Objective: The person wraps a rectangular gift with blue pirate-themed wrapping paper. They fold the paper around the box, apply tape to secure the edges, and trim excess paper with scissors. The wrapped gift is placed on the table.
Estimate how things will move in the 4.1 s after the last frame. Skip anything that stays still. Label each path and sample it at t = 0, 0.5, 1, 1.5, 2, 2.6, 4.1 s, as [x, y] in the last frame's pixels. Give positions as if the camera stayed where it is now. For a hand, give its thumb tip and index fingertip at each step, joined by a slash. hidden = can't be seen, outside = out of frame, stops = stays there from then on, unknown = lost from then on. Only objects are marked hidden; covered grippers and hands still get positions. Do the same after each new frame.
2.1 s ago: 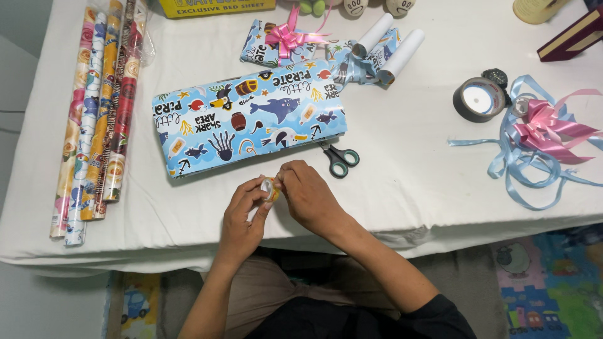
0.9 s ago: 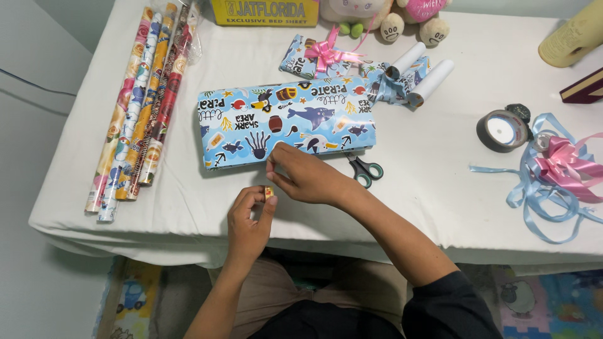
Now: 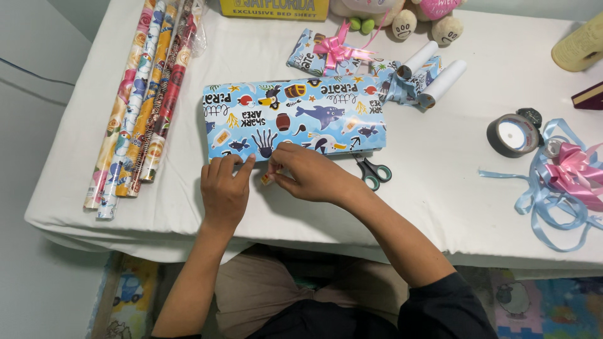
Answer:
small yellow tape roll: [268, 179] [268, 173] [264, 178] [259, 179] [260, 182] [260, 182] [288, 174]
left hand: [247, 167]/[254, 153] [252, 164]/[260, 155] [233, 163]/[188, 132] [230, 151]/[201, 126] [235, 162]/[240, 155] [238, 171]/[246, 161] [261, 167]/[266, 153]
right hand: [273, 181]/[276, 174] [273, 166]/[280, 161] [266, 178]/[268, 171] [258, 173]/[257, 163] [263, 184]/[259, 178] [279, 175]/[280, 170] [294, 172]/[298, 166]

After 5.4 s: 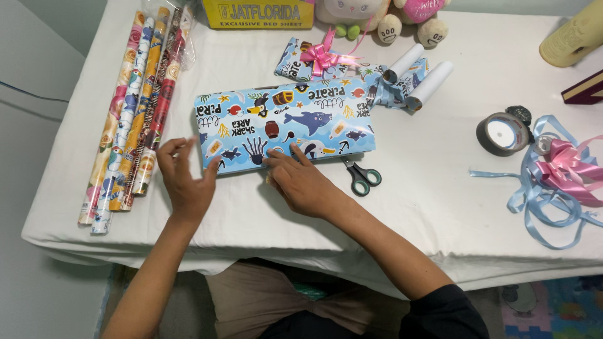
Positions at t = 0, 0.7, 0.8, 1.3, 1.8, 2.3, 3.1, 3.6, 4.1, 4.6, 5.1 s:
small yellow tape roll: [269, 180] [261, 178] [260, 178] [254, 176] [252, 171] [252, 170] [254, 168] [256, 169] [255, 171] [256, 174] [258, 178]
left hand: [216, 161]/[192, 142] [249, 193]/[253, 172] [255, 194]/[252, 171] [261, 185]/[252, 170] [259, 183]/[253, 188] [260, 180]/[255, 184] [262, 181]/[256, 187] [264, 182]/[257, 187] [262, 181]/[255, 188] [265, 182]/[254, 193] [269, 190]/[259, 192]
right hand: [273, 182]/[278, 178] [262, 172]/[264, 168] [261, 172]/[263, 167] [257, 165]/[260, 160] [259, 163]/[261, 153] [262, 167]/[262, 153] [259, 158]/[259, 145] [256, 164]/[255, 143] [259, 164]/[255, 141] [257, 168]/[253, 140] [261, 171]/[255, 147]

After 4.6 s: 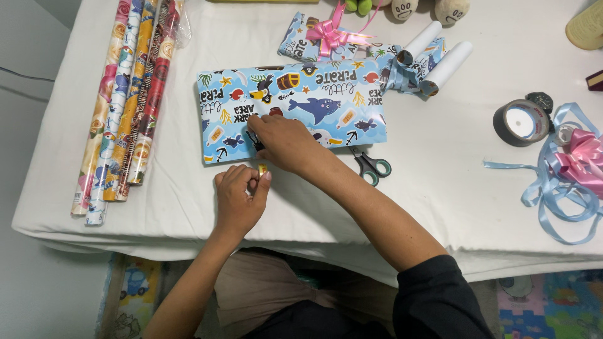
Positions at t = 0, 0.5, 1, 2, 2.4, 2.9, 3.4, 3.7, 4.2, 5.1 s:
black and green scissors: [369, 166] [369, 166] [369, 166] [358, 186] [346, 204] [315, 179] [304, 178] [301, 177] [299, 175] [297, 168]
left hand: [270, 175]/[259, 188] [274, 185]/[263, 187] [273, 181]/[267, 188] [270, 182]/[264, 193] [270, 182]/[267, 195] stops
right hand: [261, 160]/[257, 131] [265, 163]/[259, 139] [301, 156]/[303, 144] [361, 198]/[375, 192] [357, 219]/[357, 205] [331, 183]/[316, 181] [318, 182]/[306, 180] [313, 182]/[302, 181] [311, 181]/[305, 181] [308, 169]/[299, 171]

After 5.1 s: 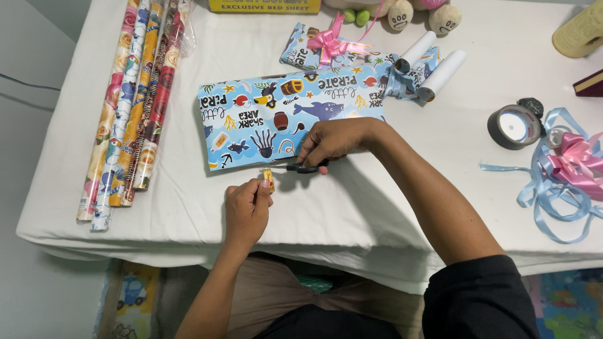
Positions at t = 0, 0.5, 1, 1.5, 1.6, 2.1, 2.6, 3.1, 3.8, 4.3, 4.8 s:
small yellow tape roll: [269, 179] [268, 178] [275, 182] [278, 190] [276, 190] [272, 190] [272, 190] [306, 195] [326, 183] [338, 179] [339, 167]
black and green scissors: [298, 169] [296, 168] [310, 176] [342, 182] stops
left hand: [267, 181]/[271, 193] [268, 181]/[271, 194] [279, 189]/[275, 196] [283, 200]/[277, 201] [279, 198]/[274, 200] [272, 198]/[269, 202] [272, 203]/[271, 201] [302, 208]/[302, 205] [322, 193]/[319, 193] [334, 177]/[338, 189] [342, 171]/[335, 176]
right hand: [308, 170]/[299, 172] [305, 168]/[300, 172] [321, 182]/[314, 180] [271, 168]/[269, 153] [264, 167]/[258, 150] [263, 156]/[251, 144] [284, 161]/[276, 155] [309, 184]/[304, 184] [334, 173]/[341, 170] [339, 150]/[345, 151] [339, 148]/[345, 143]

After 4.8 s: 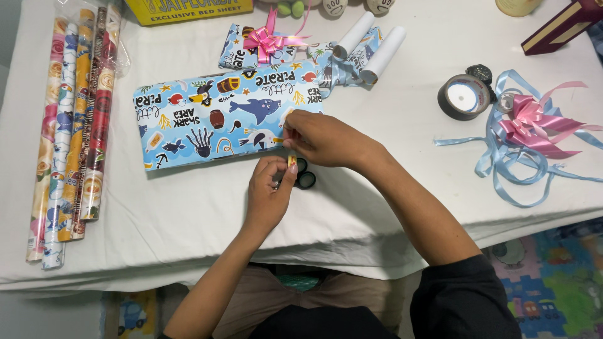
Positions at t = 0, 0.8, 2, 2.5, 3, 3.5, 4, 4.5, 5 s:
small yellow tape roll: [292, 164] [285, 159] [290, 161] [290, 159] [291, 158] [290, 157] [293, 160] [292, 148] [296, 142]
left hand: [295, 168]/[292, 173] [291, 165]/[283, 165] [288, 159]/[288, 170] [288, 155]/[288, 168] [290, 157]/[290, 165] [269, 160]/[265, 149] [258, 142]/[279, 116] [256, 133]/[278, 109] [279, 134]/[282, 109]
right hand: [286, 145]/[293, 139] [283, 147]/[289, 140] [291, 140]/[295, 135] [289, 136]/[290, 131] [288, 143]/[298, 133] [290, 152]/[290, 143] [288, 165]/[287, 146] [287, 154]/[289, 134] [294, 155]/[296, 140]

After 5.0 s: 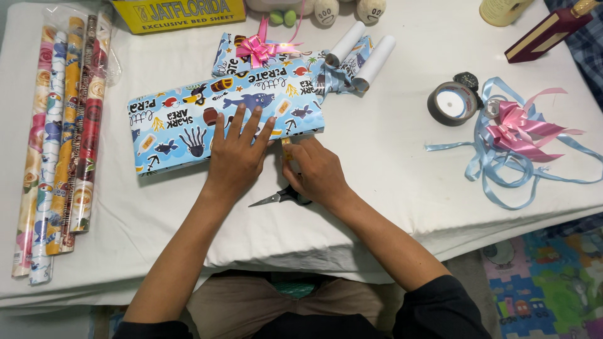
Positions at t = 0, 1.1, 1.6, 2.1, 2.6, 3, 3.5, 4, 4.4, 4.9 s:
left hand: [270, 144]/[273, 119] [268, 143]/[271, 119] [267, 144]/[267, 134] [262, 147]/[268, 138] [263, 145]/[267, 139] [264, 147]/[270, 140] [262, 144]/[267, 138] [263, 145]/[266, 139] [286, 170]/[276, 161] [292, 156]/[285, 154]
right hand: [285, 164]/[287, 149] [293, 145]/[293, 133] [294, 143]/[302, 141] [283, 156]/[296, 159] [278, 154]/[290, 156] [281, 151]/[292, 162] [284, 150]/[298, 157] [288, 144]/[283, 133] [293, 142]/[284, 131] [299, 168]/[298, 158]

